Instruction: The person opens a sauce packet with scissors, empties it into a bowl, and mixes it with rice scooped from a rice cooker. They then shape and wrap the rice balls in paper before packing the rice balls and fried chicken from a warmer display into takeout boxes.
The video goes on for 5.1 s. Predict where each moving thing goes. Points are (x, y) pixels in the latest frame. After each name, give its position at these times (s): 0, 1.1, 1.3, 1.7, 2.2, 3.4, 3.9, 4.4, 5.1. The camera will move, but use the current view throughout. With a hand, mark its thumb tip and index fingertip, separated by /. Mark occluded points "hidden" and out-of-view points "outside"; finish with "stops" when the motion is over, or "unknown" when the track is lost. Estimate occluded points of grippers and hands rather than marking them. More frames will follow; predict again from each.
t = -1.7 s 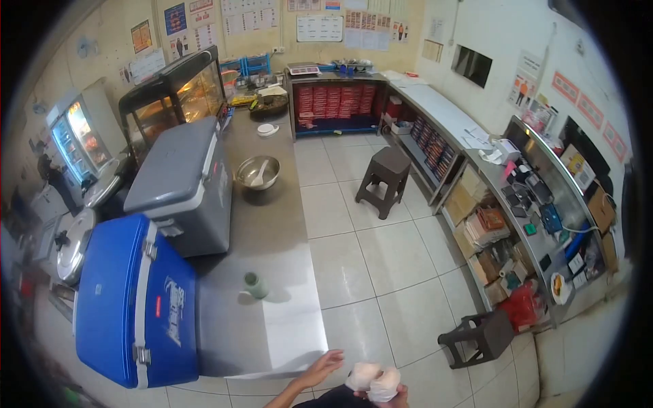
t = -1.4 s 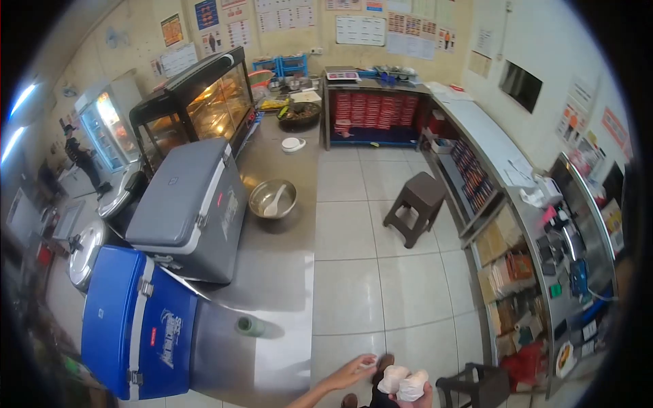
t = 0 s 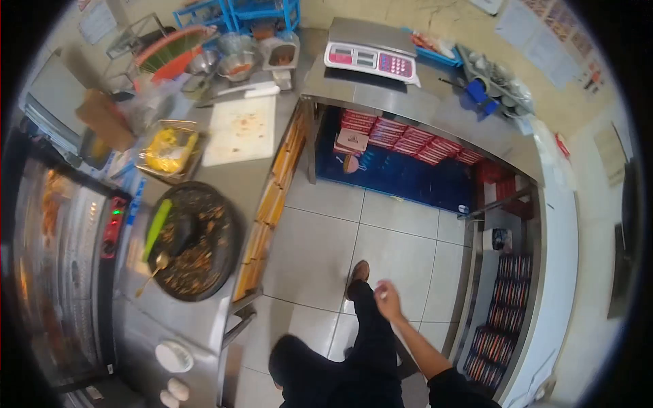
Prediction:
paper-wrapped rice ball: (179, 389) (179, 389) (179, 389) (179, 389) (179, 389) outside hidden hidden hidden
paper-wrapped rice ball: (169, 400) (169, 400) (169, 400) (169, 400) (169, 400) (169, 400) (169, 400) (167, 393) (164, 382)
red and white takeout box: hidden hidden hidden (361, 204) (281, 394) outside outside outside outside

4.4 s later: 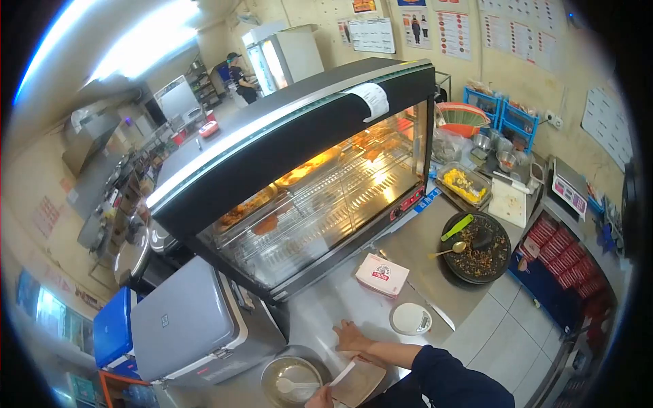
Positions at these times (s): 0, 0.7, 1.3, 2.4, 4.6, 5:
paper-wrapped rice ball: (357, 348) (371, 342) (409, 275) hidden hidden hidden
left hand: (328, 391)/(328, 386) (361, 289)/(368, 272) (398, 283)/(378, 271) (371, 262)/(369, 261) (456, 166)/(450, 163) (456, 165)/(449, 165)
right hand: (336, 348)/(337, 327) (375, 342)/(369, 335) (413, 276)/(404, 264) (379, 289)/(374, 271) (502, 162)/(499, 163) (536, 166)/(534, 165)

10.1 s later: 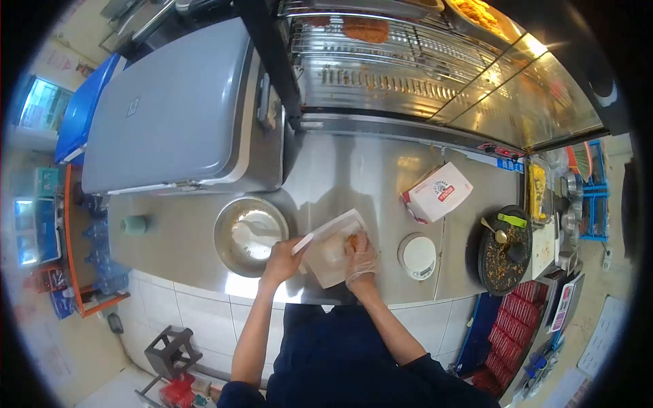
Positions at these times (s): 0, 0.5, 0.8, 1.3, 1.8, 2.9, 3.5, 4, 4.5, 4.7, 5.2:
red and white takeout box: (335, 249) (340, 253) (354, 245) (367, 263) (367, 263) (532, 345) (575, 328) (575, 318) stops
red and white takeout box: (437, 194) (437, 194) (437, 194) (453, 191) (442, 194) (485, 256) (587, 297) (585, 289) stops
piece of fried chicken: hidden hidden hidden (477, 231) (448, 195) hidden hidden hidden hidden hidden hidden
left hand: (308, 243)/(308, 239) (314, 260)/(313, 240) (392, 250)/(394, 236) (447, 209)/(454, 188) (432, 195)/(430, 173) (477, 273)/(476, 257) (587, 281)/(588, 280) (598, 256)/(598, 252) (552, 141)/(551, 139) (558, 140)/(555, 140) (555, 147)/(553, 145)
right hand: (349, 245)/(360, 232) (413, 48)/(417, 43) (408, 30)/(416, 20) (476, 236)/(478, 217) (458, 203)/(466, 195) (524, 361)/(518, 354) (565, 341)/(564, 337) (559, 334)/(557, 333) (557, 327)/(560, 327) (535, 353)/(539, 353) (564, 315)/(564, 316)

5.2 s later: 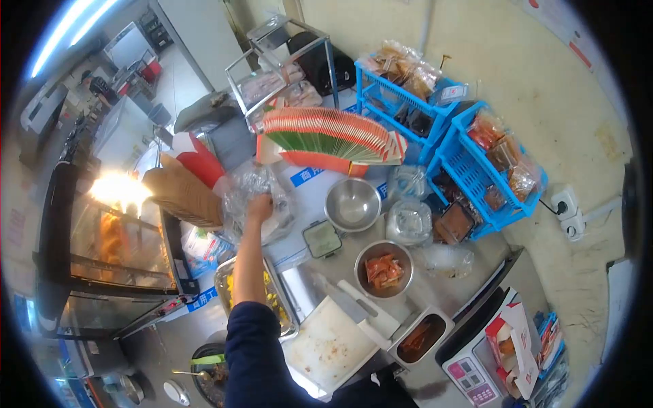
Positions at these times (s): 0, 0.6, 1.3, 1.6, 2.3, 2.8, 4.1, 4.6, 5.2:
red and white takeout box: (512, 345) (512, 345) (511, 340) (511, 334) (511, 334) (511, 334) outside outside hidden
small dark sauce packets: (262, 198) (478, 385) hidden hidden hidden hidden hidden hidden hidden
orange sauce packet: hidden hidden hidden (538, 170) (557, 370) (504, 380) hidden hidden hidden
orange sauce packet: hidden hidden hidden hidden (564, 369) (519, 401) hidden hidden hidden
left hand: (269, 200)/(269, 198) (469, 395)/(477, 388) (504, 371)/(516, 358) (545, 193)/(540, 185) (560, 358)/(565, 353) (511, 382)/(507, 382) (521, 396)/(524, 391) outside (265, 235)/(265, 227)
right hand: outside/(470, 402) (472, 401)/(495, 370) (524, 393)/(533, 384) (525, 398)/(525, 390) (558, 381)/(571, 361) (519, 401)/(521, 393) outside outside/(506, 407) (347, 316)/(346, 299)

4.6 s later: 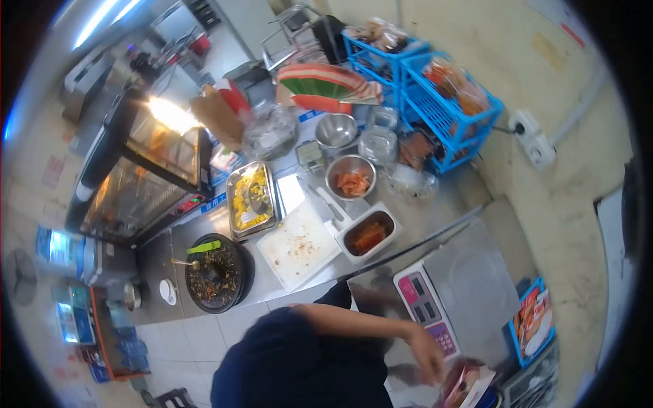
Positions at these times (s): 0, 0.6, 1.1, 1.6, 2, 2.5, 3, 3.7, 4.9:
white, green and orange paper food box: hidden hidden (282, 94) (219, 127) (192, 315) (157, 355) (121, 308) (107, 254) (106, 250)
left hand: (431, 382)/(432, 383) (261, 129)/(264, 128) (275, 97)/(272, 94) (214, 140)/(206, 128) (190, 335)/(192, 329) (157, 368)/(164, 366) (119, 319)/(123, 317) (104, 262)/(105, 255) (99, 258)/(107, 251)
right hand: (454, 370)/(465, 369) (281, 145)/(283, 137) (325, 218)/(329, 213) (294, 211)/(302, 202) (189, 238)/(190, 227) (99, 279)/(95, 270) (92, 212)/(96, 202) (91, 202)/(92, 193) (94, 218)/(97, 214)

